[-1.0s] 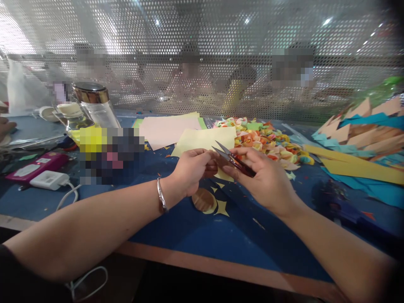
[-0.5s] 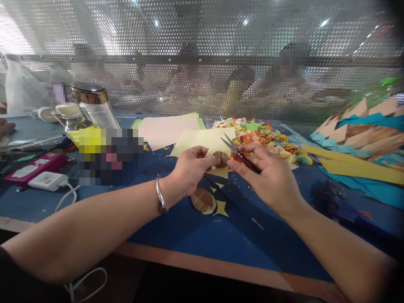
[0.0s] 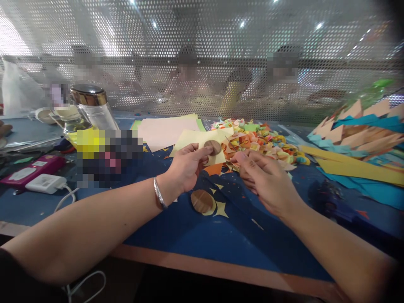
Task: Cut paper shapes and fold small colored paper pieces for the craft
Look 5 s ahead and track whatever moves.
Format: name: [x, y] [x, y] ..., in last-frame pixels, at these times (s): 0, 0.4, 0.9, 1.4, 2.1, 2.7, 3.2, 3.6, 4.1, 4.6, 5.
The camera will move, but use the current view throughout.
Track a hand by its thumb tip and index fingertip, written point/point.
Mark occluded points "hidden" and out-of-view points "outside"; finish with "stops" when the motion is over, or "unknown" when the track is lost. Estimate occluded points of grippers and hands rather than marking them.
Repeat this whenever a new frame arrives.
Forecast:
small brown cardboard circle: [212, 148] [216, 149] [219, 150] [219, 151] [221, 152] [220, 151] [218, 151] [218, 153] [218, 155] [217, 158] [216, 161]
pale yellow paper sheet: [201, 141] [201, 140] [202, 141] [202, 140] [203, 139] [210, 139] [217, 138] [220, 139] [224, 141] [228, 143] [231, 145]
left hand: [213, 146]/[205, 151] [218, 148]/[210, 153] [221, 149]/[209, 154] [221, 149]/[211, 154] [224, 150]/[211, 153] [225, 149]/[210, 144] [223, 151]/[210, 137] [222, 153]/[213, 137] [224, 155]/[216, 138] [221, 161]/[218, 140] [220, 166]/[219, 144]
right hand: [235, 152]/[245, 169] [231, 157]/[247, 174] [233, 156]/[249, 174] [234, 154]/[245, 173] [233, 155]/[243, 173] [236, 156]/[249, 176] [236, 156]/[248, 175] [236, 157]/[247, 175] [236, 159]/[247, 176] [234, 162]/[251, 180] [232, 164]/[251, 182]

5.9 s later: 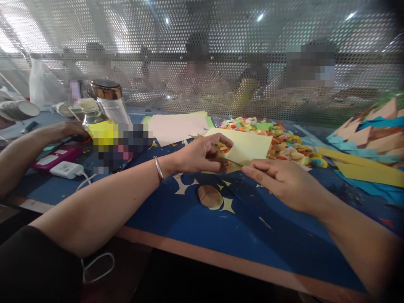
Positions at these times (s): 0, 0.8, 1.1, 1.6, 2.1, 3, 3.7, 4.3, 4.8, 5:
red-handled thread snips: [240, 166] [240, 169] [240, 171] [248, 162] [251, 157] [250, 157] [244, 154] stops
small brown cardboard circle: [222, 165] [221, 169] [222, 169] [222, 164] [223, 162] [230, 162] [220, 149] [226, 152] stops
left hand: [226, 172]/[232, 152] [229, 175]/[233, 155] [228, 178]/[232, 157] [225, 173]/[228, 146] [228, 166]/[229, 140] [235, 169]/[231, 141] [227, 148]/[226, 146] [233, 156]/[230, 152] [234, 157]/[231, 155] [235, 157]/[231, 155]
right hand: [242, 168]/[261, 185] [239, 173]/[258, 187] [238, 174]/[257, 187] [241, 166]/[253, 180] [239, 162]/[240, 169] [232, 161]/[237, 165] [243, 157]/[241, 170] [243, 158]/[250, 176] stops

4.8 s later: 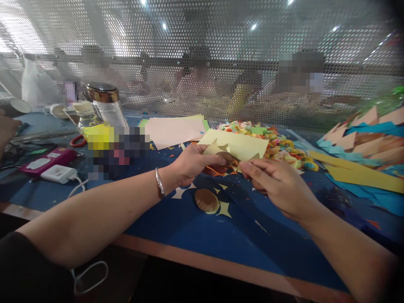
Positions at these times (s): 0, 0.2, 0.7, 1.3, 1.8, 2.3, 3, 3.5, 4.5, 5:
red-handled thread snips: [239, 160] [239, 160] [244, 157] [243, 159] [245, 158] [249, 153] [246, 158] [253, 153] [268, 152] [254, 158]
small brown cardboard circle: [223, 157] [224, 158] [223, 154] [228, 157] [231, 157] [231, 157] [234, 159] [233, 159] [236, 167] [233, 162]
pale yellow paper sheet: [236, 145] [236, 145] [237, 144] [235, 144] [235, 143] [235, 143] [234, 143] [232, 154] stops
left hand: [230, 161]/[228, 159] [231, 161]/[227, 159] [231, 152]/[218, 152] [236, 158]/[220, 154] [238, 158]/[220, 154] [238, 157]/[221, 155] [242, 160]/[224, 157] [242, 160]/[224, 157] [246, 167]/[227, 163] [244, 164]/[225, 159]
right hand: [240, 163]/[246, 181] [240, 162]/[247, 181] [244, 159]/[252, 178] [242, 162]/[249, 179] [243, 160]/[253, 180] [247, 158]/[250, 174] [245, 161]/[254, 181] [250, 157]/[259, 178] [253, 156]/[257, 171] [238, 165]/[239, 167]

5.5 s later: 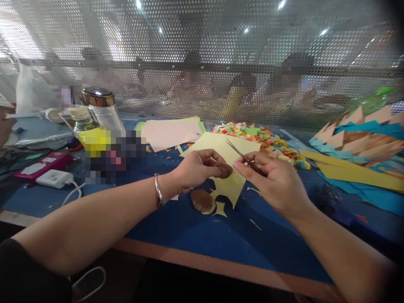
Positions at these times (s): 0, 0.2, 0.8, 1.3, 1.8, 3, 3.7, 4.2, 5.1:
red-handled thread snips: [246, 159] [243, 161] [244, 154] [240, 156] [237, 157] stops
small brown cardboard circle: [223, 170] [224, 170] [213, 160] [211, 150] [214, 147] [221, 151] [221, 152] [221, 154] [218, 154]
left hand: [232, 174]/[223, 168] [235, 171]/[223, 166] [223, 159]/[213, 159] [216, 147]/[202, 148] [216, 148]/[203, 150] [225, 151]/[209, 153] [225, 152]/[208, 152] [228, 153]/[212, 152] [224, 153]/[216, 154]
right hand: [231, 164]/[234, 169] [229, 167]/[234, 172] [244, 157]/[240, 169] [240, 157]/[243, 174] [238, 158]/[249, 179] stops

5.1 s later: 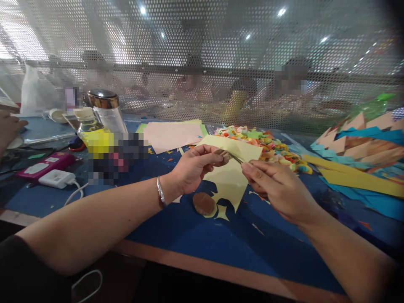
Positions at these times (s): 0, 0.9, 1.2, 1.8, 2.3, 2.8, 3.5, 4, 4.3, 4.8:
red-handled thread snips: [241, 162] [239, 163] [239, 163] [240, 164] [239, 163] [238, 164] [238, 164] [237, 165] [237, 165] [254, 154]
small brown cardboard circle: [221, 157] [221, 159] [221, 159] [222, 160] [221, 160] [220, 161] [219, 161] [221, 163] [220, 163] [227, 181]
left hand: [227, 156]/[218, 157] [228, 160]/[214, 148] [230, 159]/[214, 148] [228, 160]/[215, 148] [226, 161]/[215, 148] [224, 162]/[212, 146] [225, 163]/[213, 146] [227, 165]/[214, 147] [225, 165]/[214, 147] [233, 182]/[229, 172]
right hand: [241, 163]/[251, 184] [241, 164]/[252, 184] [240, 164]/[252, 184] [240, 165]/[250, 183] [240, 165]/[250, 183] [238, 166]/[249, 184] [239, 166]/[252, 185] [238, 167]/[253, 187] [238, 168]/[253, 187] [254, 155]/[261, 176]

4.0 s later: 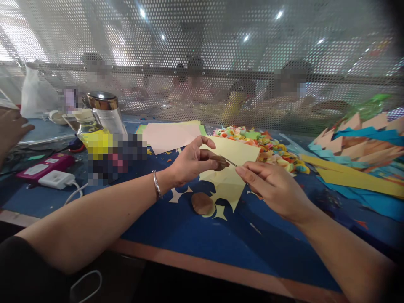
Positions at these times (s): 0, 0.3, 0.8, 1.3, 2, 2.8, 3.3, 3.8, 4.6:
red-handled thread snips: [235, 165] [234, 166] [251, 154] hidden hidden hidden [240, 180] [234, 181] [235, 181]
small brown cardboard circle: [218, 163] [218, 163] [224, 181] [234, 191] [216, 183] stops
left hand: [224, 165]/[212, 148] [223, 166]/[213, 148] [231, 182]/[227, 172] [234, 198]/[233, 189] [213, 187]/[209, 188] [204, 173]/[200, 178] [213, 188]/[200, 186] [188, 199]/[192, 193] [210, 199]/[211, 191]
right hand: [236, 168]/[250, 186] [235, 169]/[251, 187] [251, 156]/[258, 176] unknown

